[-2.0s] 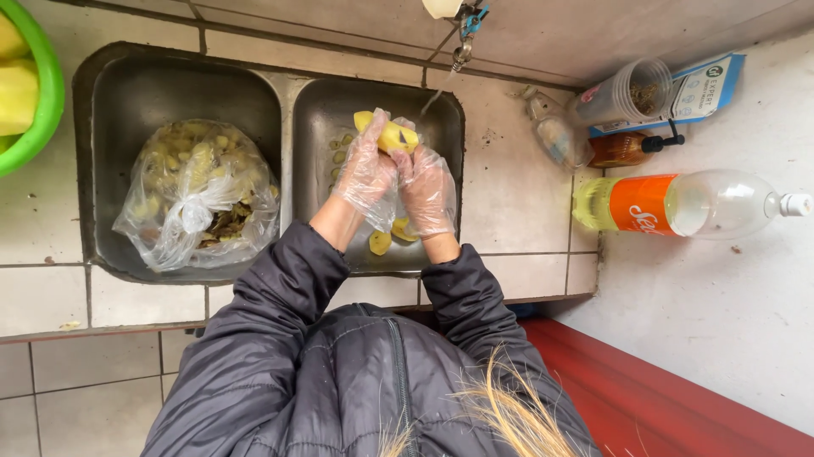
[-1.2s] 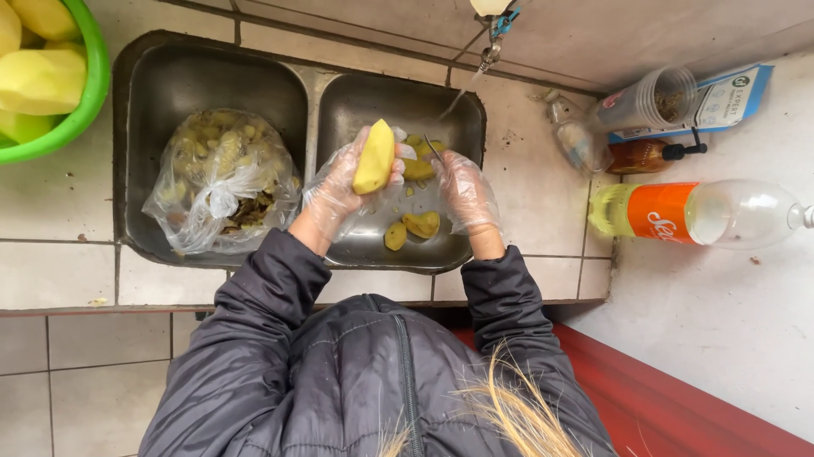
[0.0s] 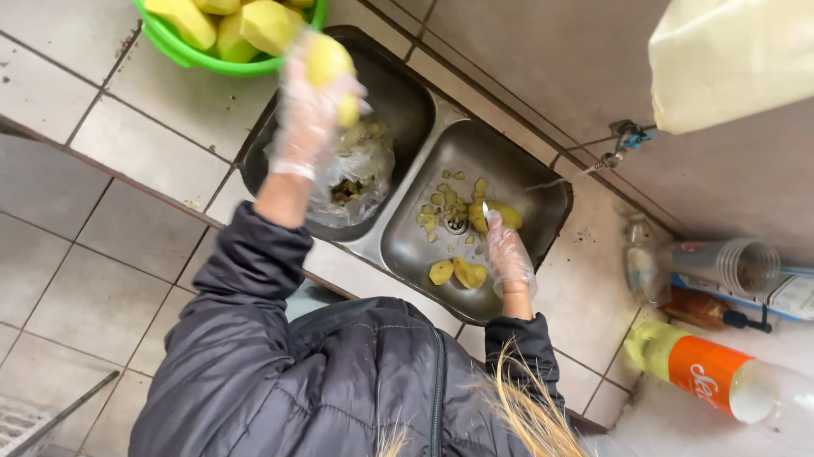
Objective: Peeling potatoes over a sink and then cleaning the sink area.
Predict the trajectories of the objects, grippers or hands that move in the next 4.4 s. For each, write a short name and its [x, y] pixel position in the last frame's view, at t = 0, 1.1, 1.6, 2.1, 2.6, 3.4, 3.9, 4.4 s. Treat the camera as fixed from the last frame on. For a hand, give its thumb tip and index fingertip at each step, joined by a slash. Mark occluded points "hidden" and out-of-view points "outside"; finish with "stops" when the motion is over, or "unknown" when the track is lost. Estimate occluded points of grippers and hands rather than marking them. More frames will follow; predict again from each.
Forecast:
peeled pale yellow potato: [329, 69] hidden hidden hidden [430, 153] [436, 144] hidden hidden
small paring knife: [487, 215] [497, 214] [489, 223] [478, 208] [479, 200] [480, 190] [479, 200] [493, 223]
right hand: [492, 213]/[487, 231] [485, 226]/[495, 226] [489, 236]/[490, 236] [478, 214]/[480, 219] [436, 194]/[458, 198] [478, 214]/[481, 199] [478, 208]/[473, 232] [488, 236]/[493, 248]

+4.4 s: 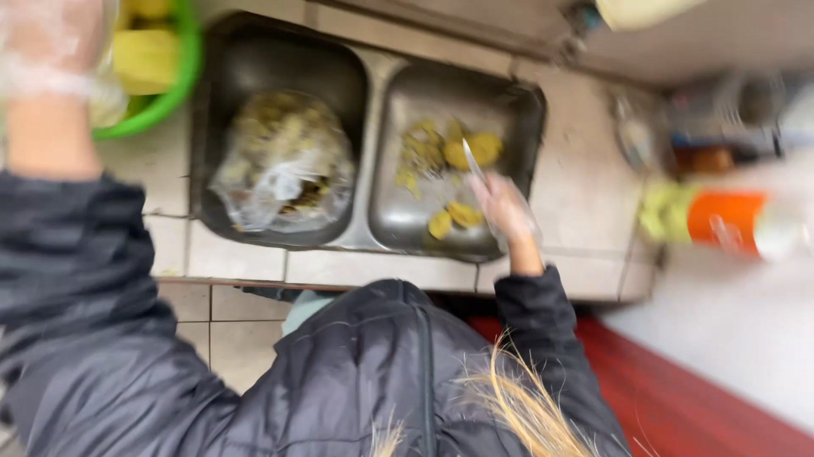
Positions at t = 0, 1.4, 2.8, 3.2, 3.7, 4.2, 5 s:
large long yellow potato: [473, 151] [490, 99] [480, 94] [482, 94] [477, 105] [478, 101] [488, 95]
small paring knife: [473, 164] [501, 132] [491, 100] [478, 111] [512, 90] [480, 113] [492, 117]
left hand: [94, 53]/[82, 35] [498, 108]/[489, 79] [473, 82]/[474, 78] [470, 82]/[469, 76] [482, 133]/[476, 80] [480, 136]/[476, 76] [481, 123]/[471, 67]
right hand: [473, 180]/[483, 189] [523, 89]/[506, 92] [481, 111]/[488, 121] [473, 119]/[489, 135] [484, 115]/[500, 90] [479, 119]/[488, 133] [480, 113]/[487, 131]

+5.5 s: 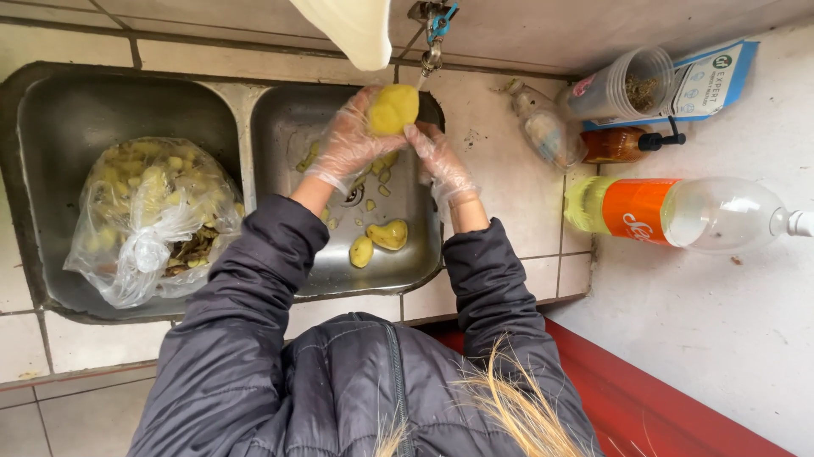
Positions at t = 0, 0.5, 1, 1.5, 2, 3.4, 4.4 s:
large long yellow potato: [393, 110] [410, 104] [399, 112] [396, 135] [404, 130] [404, 108] [393, 124]
small paring knife: [413, 152] [415, 170] [421, 146] [428, 119] [421, 128] [425, 133] [411, 126]
left hand: [406, 138]/[383, 89] [388, 88]/[392, 74] [407, 145]/[394, 84] [403, 162]/[396, 110] [407, 161]/[399, 107] [416, 106]/[405, 74] [385, 93]/[401, 97]
right hand: [409, 127]/[412, 122] [421, 99]/[407, 114] [423, 114]/[421, 117] [402, 153]/[428, 151] [405, 146]/[426, 145] [426, 92]/[412, 106] [385, 153]/[404, 114]

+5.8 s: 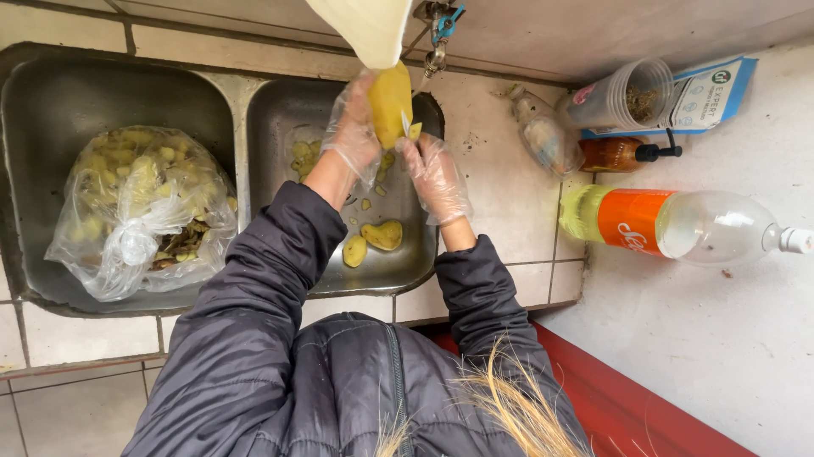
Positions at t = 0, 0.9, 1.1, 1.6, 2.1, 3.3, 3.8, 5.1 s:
large long yellow potato: [390, 104] [388, 109] [391, 109] [390, 104] [390, 101] [392, 97] [388, 102] [349, 127]
small paring knife: [407, 127] [393, 139] [413, 118] [402, 127] [402, 121] [441, 108] [436, 93] [426, 112]
left hand: [369, 73]/[382, 71] [377, 85]/[387, 82] [390, 86]/[395, 85] [387, 85]/[392, 83] [393, 84]/[393, 83] [352, 64]/[368, 64] [386, 112]/[379, 87] [349, 145]/[332, 101]
right hand: [398, 143]/[413, 152] [387, 150]/[402, 161] [376, 155]/[418, 138] [381, 145]/[413, 139] [385, 141]/[418, 138] [426, 105]/[416, 106] [428, 85]/[416, 98] [421, 134]/[438, 128]

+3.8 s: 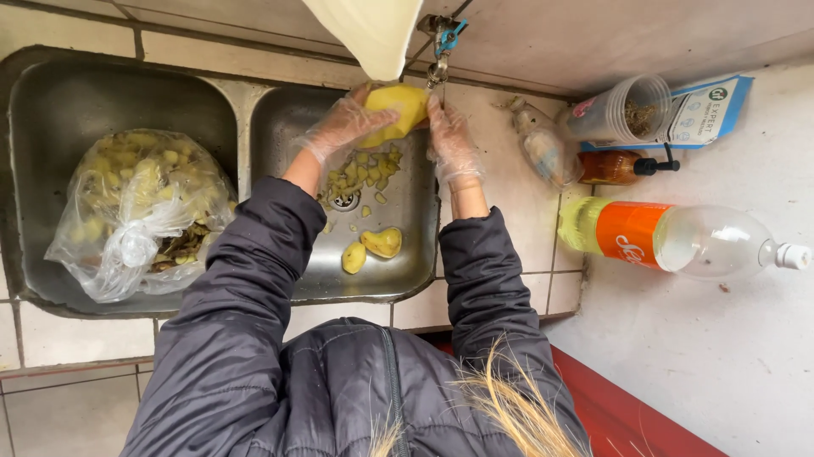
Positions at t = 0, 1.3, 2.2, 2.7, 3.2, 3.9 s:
large long yellow potato: [393, 112] [355, 135] hidden hidden hidden hidden
small oval yellow potato: [354, 258] [354, 258] [354, 258] [354, 258] [384, 145] [439, 82]
small paring knife: [440, 104] [429, 122] [435, 150] [425, 157] [417, 165] [450, 143]
left hand: [391, 121]/[385, 96] [354, 152]/[339, 110] unknown
right hand: [432, 96]/[420, 109] [424, 143]/[441, 137] [428, 171]/[443, 158] [411, 215]/[420, 195] [413, 173]/[422, 174] [440, 162]/[437, 162]

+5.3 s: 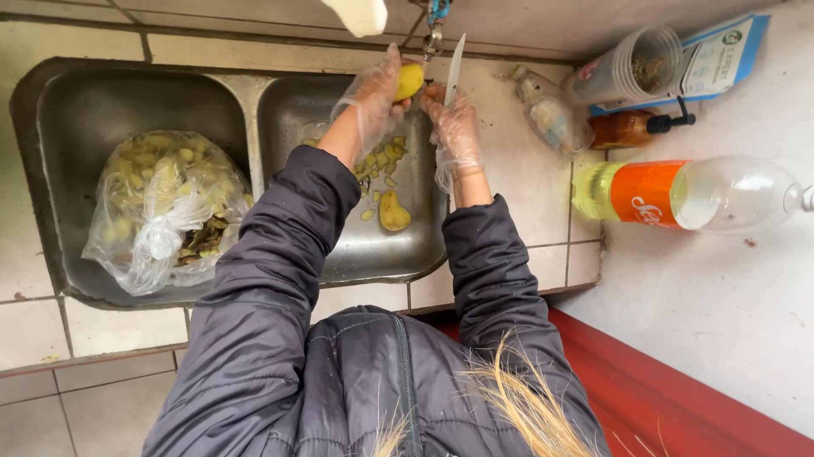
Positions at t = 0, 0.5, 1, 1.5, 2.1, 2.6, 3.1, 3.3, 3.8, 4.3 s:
small oval yellow potato: [406, 81] [394, 121] [368, 136] [173, 130] hidden hidden hidden hidden hidden hidden
pear-shaped yellow potato: [393, 212] [393, 212] [393, 212] [393, 212] [393, 212] [393, 212] [396, 142] [399, 115] stops
small paring knife: [453, 76] [414, 104] [391, 130] [397, 145] [375, 150] [411, 186] [414, 132] [439, 95] [422, 101] [429, 84]
left hand: [400, 46]/[415, 71] [388, 88]/[406, 108] [348, 111]/[370, 114] [188, 118]/[173, 92] unknown
right hand: [426, 99]/[428, 91] [388, 134]/[394, 122] [394, 153]/[390, 148] [400, 156]/[403, 174] [377, 171]/[381, 183] [408, 208]/[419, 187] [389, 156]/[400, 144] [411, 118]/[412, 115] [387, 139]/[414, 113] [402, 112]/[416, 92]

